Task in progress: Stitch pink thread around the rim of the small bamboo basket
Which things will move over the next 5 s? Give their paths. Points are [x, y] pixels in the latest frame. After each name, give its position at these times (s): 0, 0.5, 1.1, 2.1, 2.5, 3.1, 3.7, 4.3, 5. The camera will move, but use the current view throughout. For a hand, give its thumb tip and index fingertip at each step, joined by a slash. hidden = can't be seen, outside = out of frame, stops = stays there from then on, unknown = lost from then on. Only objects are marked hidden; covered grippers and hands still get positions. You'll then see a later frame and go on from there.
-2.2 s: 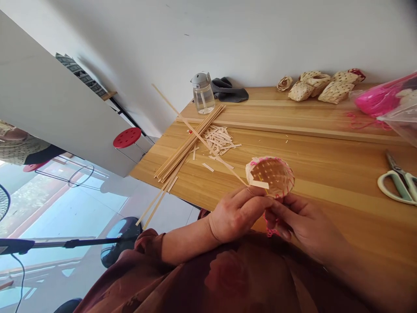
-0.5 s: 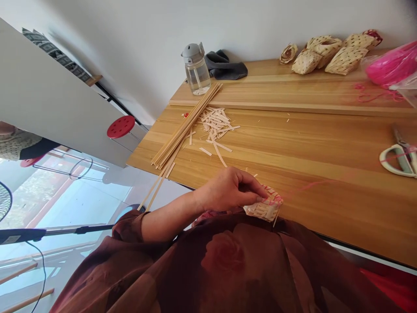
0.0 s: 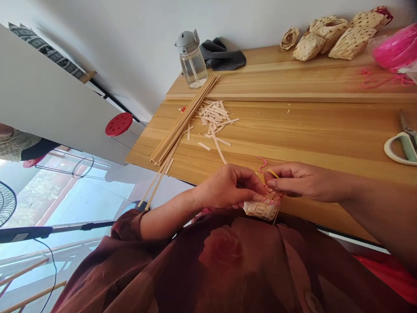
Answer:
small woven bamboo basket: [263, 206] [261, 204] [262, 206] [265, 207] [265, 206] [266, 209] [264, 210] [264, 185] [271, 164]
yellow needle: [273, 174] [279, 166] [280, 170] [276, 173] [284, 170] [283, 170] [287, 184] [272, 232] [287, 206]
pink thread: [264, 167] [267, 183] [266, 182] [267, 182] [265, 175] [266, 171] [262, 170] [264, 168] [291, 165]
left hand: [266, 202]/[266, 198] [259, 193]/[264, 195] [260, 193]/[268, 198] [264, 198]/[268, 203] [263, 198]/[265, 198] [260, 198]/[268, 204] [259, 198]/[261, 201] [263, 193]/[262, 193] [264, 187]/[272, 179]
right hand: [262, 185]/[276, 193] [258, 172]/[276, 185] [259, 172]/[277, 188] [260, 176]/[274, 194] [263, 176]/[273, 194] [263, 176]/[274, 193] [256, 192]/[269, 208] [268, 207]/[256, 207] [273, 189]/[268, 186]

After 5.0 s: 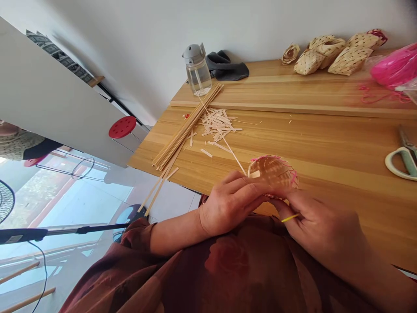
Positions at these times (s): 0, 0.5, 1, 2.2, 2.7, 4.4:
small woven bamboo basket: [273, 175] [275, 173] [274, 173] [272, 173] [269, 174] [255, 159]
yellow needle: [289, 218] [283, 229] [282, 226] [288, 213] [295, 215] [277, 182]
pink thread: [293, 177] [300, 177] [299, 176] [294, 171] [288, 173] [267, 161]
left hand: [266, 198]/[275, 191] [258, 205]/[266, 206] [259, 193]/[257, 190] [259, 193]/[262, 190] [262, 196]/[261, 188] [256, 170]/[248, 170]
right hand: [275, 200]/[270, 197] [279, 204]/[268, 193] [281, 201]/[269, 191] [269, 195]/[267, 193] [268, 197]/[264, 198] [283, 195]/[288, 208]

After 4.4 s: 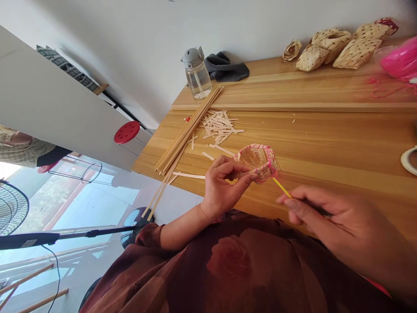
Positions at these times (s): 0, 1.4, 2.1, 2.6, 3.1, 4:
small woven bamboo basket: [258, 163] [260, 169] [258, 165] [259, 166] [262, 168] [276, 168]
yellow needle: [281, 187] [267, 189] [266, 188] [266, 185] [264, 184] hidden
pink thread: [270, 164] [276, 171] [275, 166] [273, 167] [269, 165] [301, 173]
left hand: [259, 174]/[251, 174] [263, 183]/[255, 179] [258, 179]/[255, 182] [258, 178]/[254, 181] [260, 176]/[253, 180] [269, 200]/[273, 191]
right hand: [289, 200]/[295, 214] [268, 196]/[270, 210] [265, 192]/[256, 191] [266, 191]/[254, 189] [264, 193]/[252, 186] [272, 192]/[271, 207]

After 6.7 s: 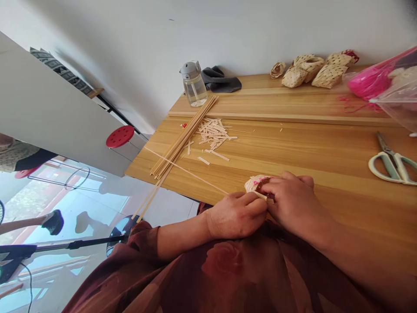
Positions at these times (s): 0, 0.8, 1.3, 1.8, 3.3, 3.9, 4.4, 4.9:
small woven bamboo basket: [257, 186] [264, 199] [271, 209] [271, 198] [266, 196] [265, 196] [266, 183] [268, 182]
yellow needle: hidden hidden hidden [280, 213] [271, 205] [280, 208] [280, 195] [285, 192]
pink thread: [259, 183] hidden hidden [284, 188] [268, 185] [267, 182] [279, 183] [281, 180]
left hand: [266, 215]/[252, 218] [252, 203]/[251, 211] [258, 208]/[256, 215] [261, 209]/[260, 212] [265, 211]/[272, 210] [267, 210]/[261, 212] [266, 199]/[263, 200] [255, 180]/[253, 178]

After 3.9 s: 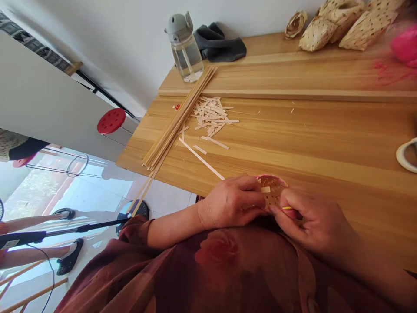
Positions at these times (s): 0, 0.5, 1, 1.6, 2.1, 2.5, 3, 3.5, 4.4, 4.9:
small woven bamboo basket: [270, 193] [272, 177] [274, 176] [277, 175] [276, 171] [275, 179] [273, 188] [269, 193] [264, 198] [264, 199]
yellow needle: [287, 208] [287, 191] [293, 188] [301, 184] [298, 179] [294, 190] [288, 200] [287, 204] [281, 210] [279, 208]
pink thread: [274, 177] [287, 177] [290, 174] [294, 170] [292, 165] [291, 171] [287, 180] [283, 187] stops
short bamboo strip: hidden hidden hidden hidden [236, 123] [271, 180] [267, 197] [268, 206] [265, 212] [265, 215]
left hand: [272, 210]/[264, 210] [270, 197]/[266, 196] [260, 176]/[257, 173] [225, 126]/[225, 125] [225, 126]/[229, 124] [261, 167]/[269, 171] [256, 191]/[268, 186] [262, 204]/[259, 199] [255, 216]/[257, 212] [257, 216]/[254, 212]
right hand: [277, 205]/[298, 222] [279, 196]/[282, 196] unknown

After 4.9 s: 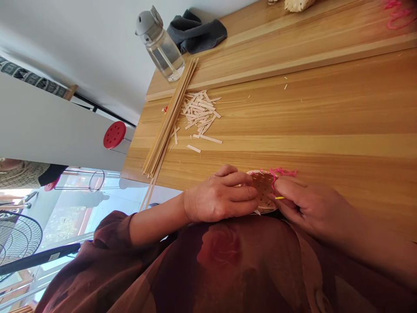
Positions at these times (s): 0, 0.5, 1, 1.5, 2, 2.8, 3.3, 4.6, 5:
small woven bamboo basket: [262, 190] [263, 184] [262, 185] [265, 184] [264, 184] [265, 188] [268, 189] [276, 204] [274, 202]
yellow needle: [280, 197] [281, 193] [283, 193] [289, 191] [284, 189] [293, 195] [303, 209] [298, 214] [301, 216]
pink thread: [281, 173] [278, 171] [279, 173] [282, 175] [281, 170] [282, 178] [284, 178] [276, 187] [277, 189]
left hand: [255, 209]/[253, 205] [248, 201]/[275, 184] [223, 185]/[243, 170] [235, 200]/[251, 174] [238, 192]/[239, 170] [243, 195]/[261, 188] [264, 214]/[268, 210] [261, 219]/[263, 231] [250, 220]/[265, 239]
right hand: [275, 195]/[290, 207] [278, 190]/[284, 201] [276, 190]/[291, 203] [282, 192]/[300, 206] [281, 190]/[299, 205] [280, 193]/[299, 209] [289, 199]/[302, 215] [284, 211]/[293, 227] [278, 210]/[307, 229]

